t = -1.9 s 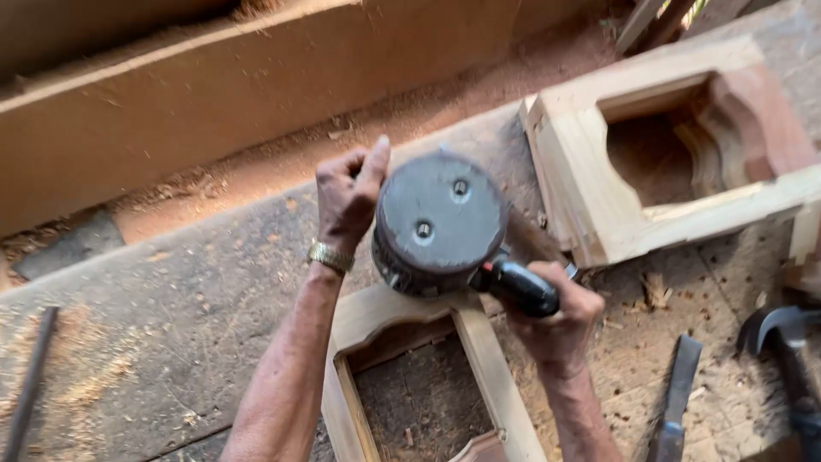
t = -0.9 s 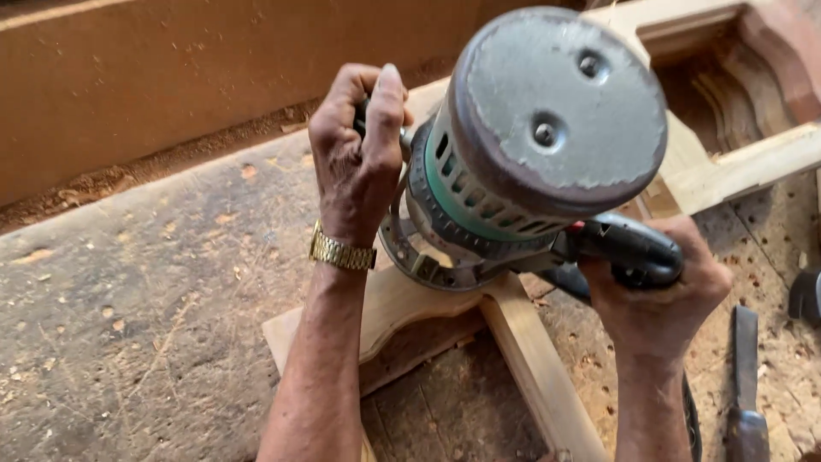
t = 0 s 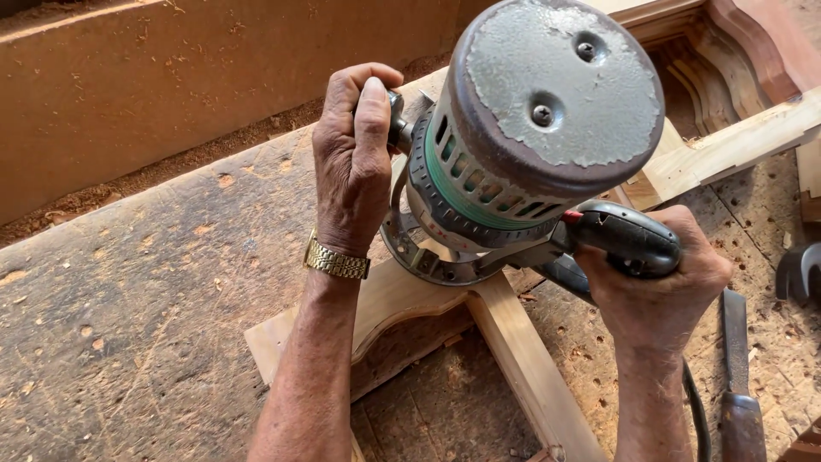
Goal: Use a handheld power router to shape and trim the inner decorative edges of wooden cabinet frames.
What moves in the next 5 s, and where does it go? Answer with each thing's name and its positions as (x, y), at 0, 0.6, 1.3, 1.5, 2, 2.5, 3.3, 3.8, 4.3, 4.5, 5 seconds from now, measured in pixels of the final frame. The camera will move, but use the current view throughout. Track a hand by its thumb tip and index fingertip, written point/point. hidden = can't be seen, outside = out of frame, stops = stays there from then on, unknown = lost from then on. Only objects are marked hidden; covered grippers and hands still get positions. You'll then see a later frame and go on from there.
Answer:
grey and green power router: (513, 157) (495, 169) (493, 175) (491, 175) (497, 178) (496, 175) (514, 167) (513, 171) (520, 174) (504, 177) (513, 173)
left hand: (378, 92)/(400, 88) (369, 107)/(390, 112) (371, 115)/(388, 119) (369, 115)/(387, 118) (371, 119)/(391, 121) (373, 120)/(394, 120) (370, 107)/(392, 107) (370, 109)/(391, 109) stops
right hand: (575, 226)/(622, 224) (576, 244)/(619, 228) (580, 245)/(625, 238) (578, 246)/(622, 239) (582, 251)/(624, 240) (583, 246)/(625, 235) (583, 232)/(638, 239) (579, 244)/(634, 242) (585, 243)/(636, 246) (582, 245)/(631, 238) (586, 236)/(634, 240)

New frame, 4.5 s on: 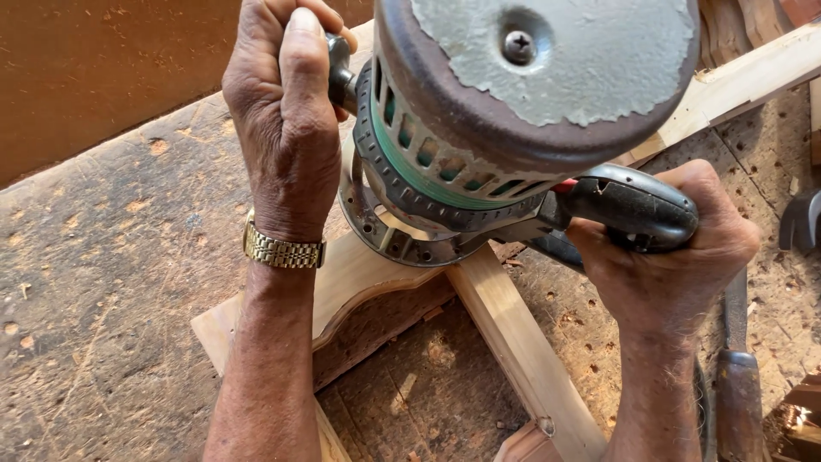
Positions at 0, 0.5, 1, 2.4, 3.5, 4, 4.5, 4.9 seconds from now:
grey and green power router: (485, 118) (496, 112) (483, 121) (443, 137) (415, 138) (396, 141) (390, 146) (421, 134)
left hand: (304, 28)/(334, 33) (305, 20)/(336, 28) (304, 32)/(333, 41) (244, 42)/(270, 56) (219, 47)/(253, 61) (195, 52)/(232, 65) (188, 55)/(224, 69) (221, 36)/(258, 59)
right hand: (572, 200)/(627, 187) (576, 190)/(630, 190) (572, 198)/(616, 184) (522, 231)/(575, 205) (510, 234)/(555, 210) (494, 236)/(538, 207) (495, 237)/(540, 211) (515, 231)/(563, 211)

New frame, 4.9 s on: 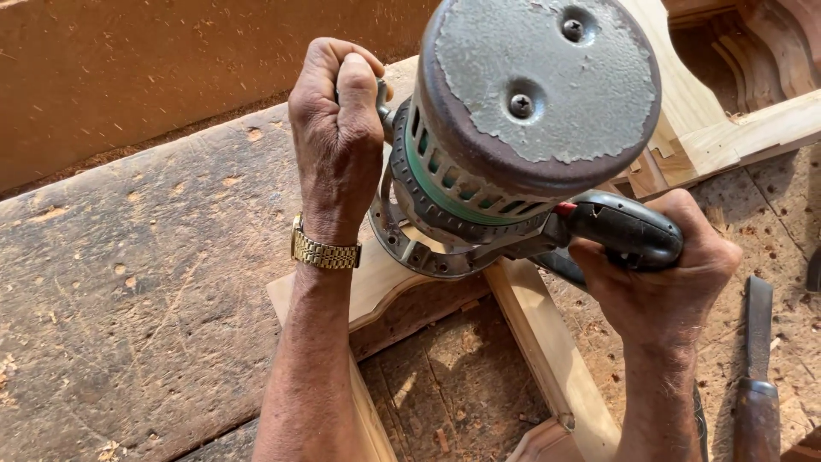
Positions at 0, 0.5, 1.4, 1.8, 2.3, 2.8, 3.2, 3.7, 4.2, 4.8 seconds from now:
grey and green power router: (500, 148) (549, 135) (579, 120) (570, 121) (566, 121) (544, 129) (506, 143) (478, 161) (469, 169) (455, 166)
left hand: (358, 60)/(380, 78) (405, 52)/(426, 55) (426, 43)/(442, 46) (424, 43)/(441, 43) (433, 39)/(447, 44) (410, 43)/(426, 56) (360, 56)/(378, 70) (326, 72)/(346, 89) (315, 84)/(336, 100) (302, 86)/(324, 101)
right hand: (571, 241)/(619, 227) (604, 220)/(657, 214) (617, 207)/(677, 210) (616, 203)/(669, 208) (617, 209)/(671, 205) (608, 220)/(656, 205) (576, 225)/(627, 218) (557, 246)/(605, 232) (549, 251)/(594, 240) (539, 243)/(577, 230)

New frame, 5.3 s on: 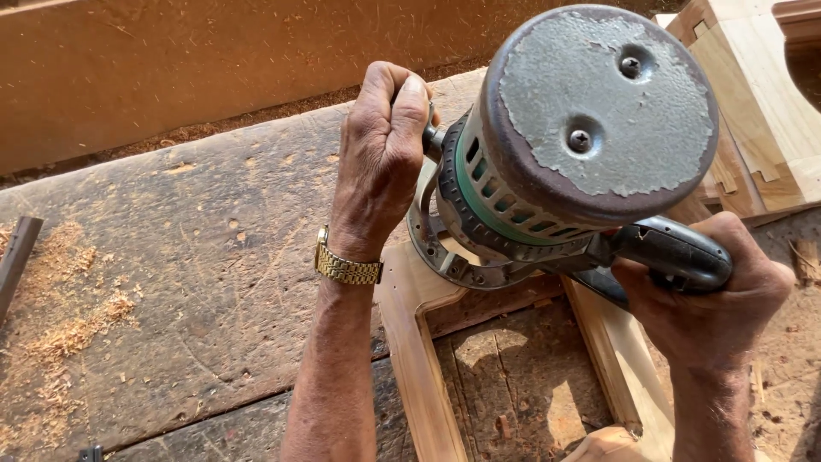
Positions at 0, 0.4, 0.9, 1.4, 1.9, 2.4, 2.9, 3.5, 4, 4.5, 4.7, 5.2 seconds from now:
grey and green power router: (549, 169) (539, 171) (533, 174) (523, 175) (508, 173) (496, 174) (482, 177) (468, 178) (451, 176) (446, 176) (442, 174) (432, 178)
left hand: (415, 88)/(425, 105) (406, 94)/(421, 110) (400, 98)/(417, 116) (393, 99)/(417, 116) (378, 97)/(400, 114) (368, 97)/(388, 112) (356, 105)/(375, 117) (339, 107)/(361, 118) (324, 106)/(347, 118) (317, 107)/(342, 121) (314, 107)/(339, 120) (307, 110)/(332, 126)
right hand: (617, 259)/(663, 245) (609, 262)/(654, 247) (606, 264)/(649, 249) (596, 269)/(640, 257) (586, 262)/(629, 260) (577, 261)/(620, 255) (567, 260)/(613, 255) (558, 253)/(601, 246) (544, 251)/(589, 244) (542, 249)/(586, 244) (542, 244)/(586, 244) (533, 245)/(576, 241)

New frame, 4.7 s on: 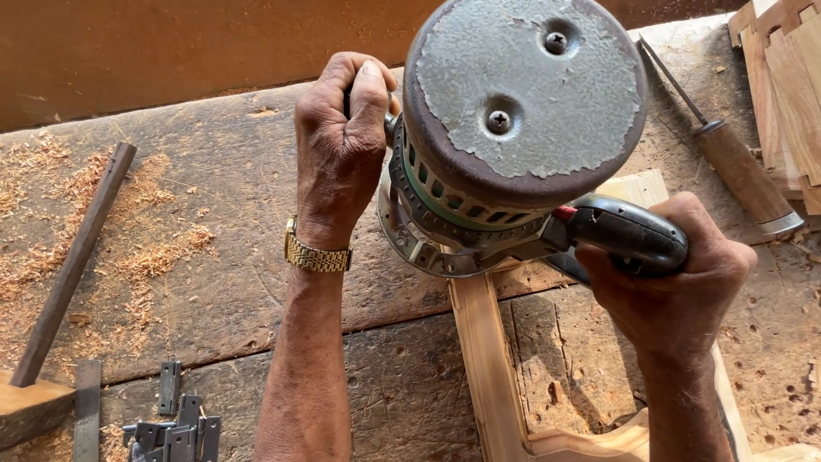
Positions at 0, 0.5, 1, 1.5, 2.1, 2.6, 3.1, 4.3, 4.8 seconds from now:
grey and green power router: (490, 155) (480, 159) (476, 163) (469, 175) (543, 154) (579, 153) (567, 157) (496, 169) (486, 170)
left hand: (372, 77)/(393, 93) (365, 79)/(386, 99) (350, 83)/(372, 101) (345, 100)/(369, 116) (398, 66)/(414, 84) (429, 65)/(444, 67) (423, 73)/(439, 75) (363, 90)/(384, 109) (351, 96)/(373, 112)
right hand: (582, 235)/(629, 238) (573, 236)/(620, 234) (566, 234)/(617, 240) (566, 234)/(614, 239) (611, 243)/(671, 229) (640, 247)/(698, 227) (631, 249)/(686, 234) (580, 248)/(633, 236) (573, 239)/(626, 234)

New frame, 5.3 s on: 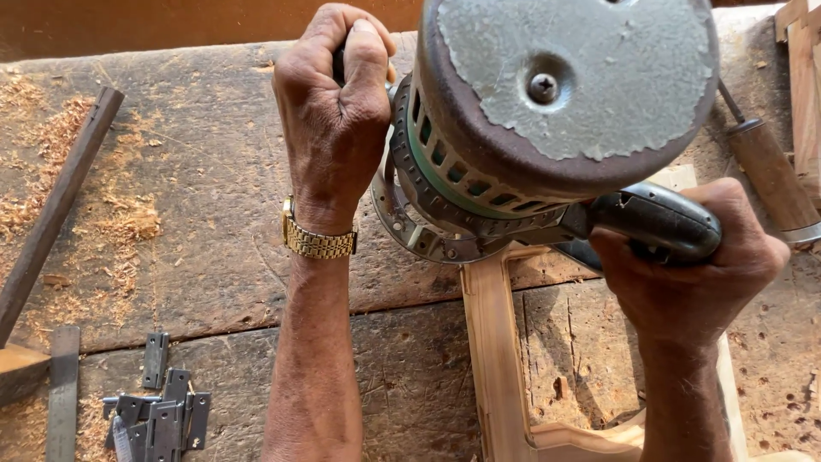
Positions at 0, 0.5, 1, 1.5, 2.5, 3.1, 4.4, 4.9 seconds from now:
grey and green power router: (516, 131) (516, 133) (508, 137) (502, 134) (506, 121) (518, 107) (517, 113) (526, 118)
left hand: (365, 33)/(390, 55) (362, 36)/(387, 61) (354, 41)/(381, 64) (351, 51)/(370, 67) (306, 75)/(338, 60) (310, 63)/(335, 33) (320, 62)/(345, 43) (316, 74)/(341, 54)
right hand: (593, 215)/(658, 206) (595, 223)/(661, 214) (592, 218)/(655, 209) (587, 200)/(654, 211) (597, 177)/(662, 191) (613, 187)/(673, 191) (607, 195)/(665, 190) (615, 203)/(670, 188)

